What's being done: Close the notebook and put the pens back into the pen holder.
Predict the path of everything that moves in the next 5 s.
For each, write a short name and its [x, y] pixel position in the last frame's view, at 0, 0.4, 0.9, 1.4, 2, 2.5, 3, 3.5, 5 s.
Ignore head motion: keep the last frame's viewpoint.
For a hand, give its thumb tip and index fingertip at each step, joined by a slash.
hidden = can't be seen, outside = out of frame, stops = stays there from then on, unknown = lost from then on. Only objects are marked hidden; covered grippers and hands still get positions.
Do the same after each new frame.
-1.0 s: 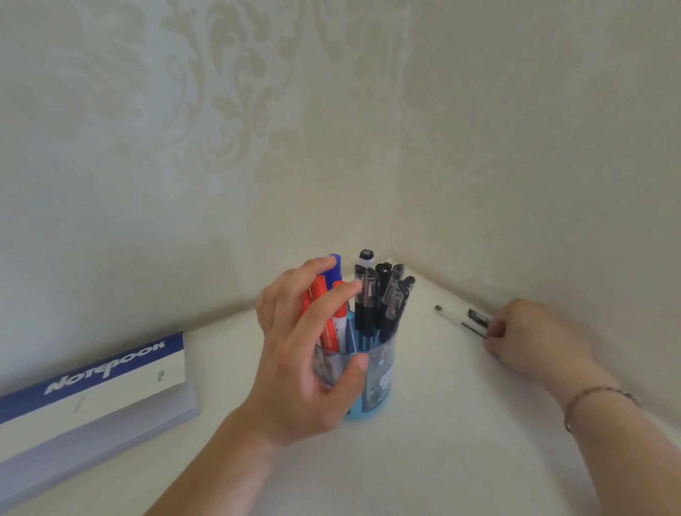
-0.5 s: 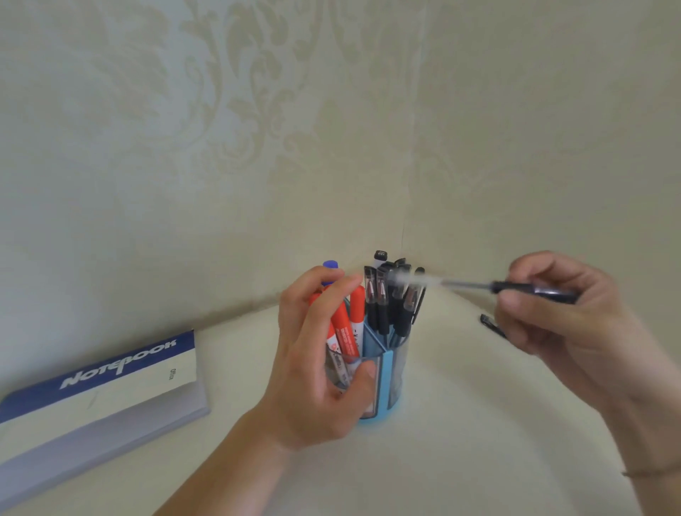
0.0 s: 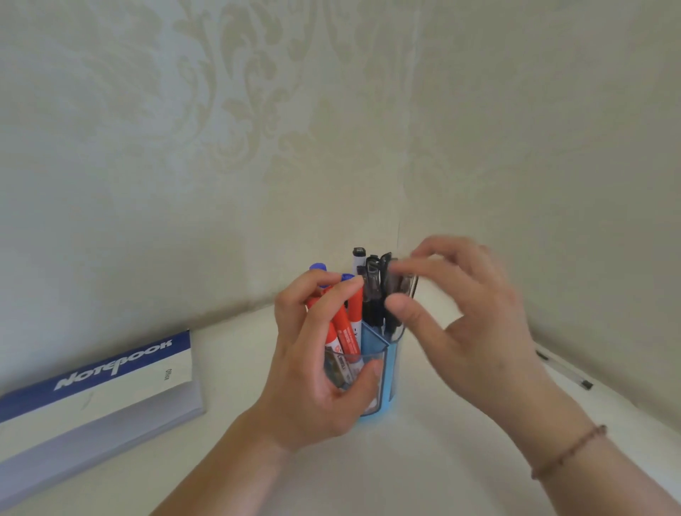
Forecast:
black gel pen with clear barrel: [547, 359] [504, 330] [449, 265] [401, 306] hidden hidden hidden hidden hidden
blue pen holder with pens: [362, 368] [363, 368] [362, 368] [355, 367] [377, 327] [382, 322] [388, 258] stops
blue and white notebook: [98, 409] [98, 409] [98, 409] [98, 409] [98, 409] [80, 413] [80, 410] [63, 427] [312, 316]
left hand: [374, 351]/[355, 277] [370, 349]/[351, 275] [372, 351]/[351, 274] [355, 355]/[319, 261] [340, 336]/[329, 279] [177, 429]/[179, 389] [182, 416]/[183, 376] [29, 514]/[38, 427] [316, 345]/[308, 322]
right hand: [392, 289]/[396, 258] [507, 336]/[502, 326] [453, 261]/[514, 208] [370, 395]/[409, 267] [360, 360]/[415, 268] [363, 350]/[414, 270] [369, 278]/[415, 224] [129, 462]/[148, 389] [354, 324]/[356, 302]

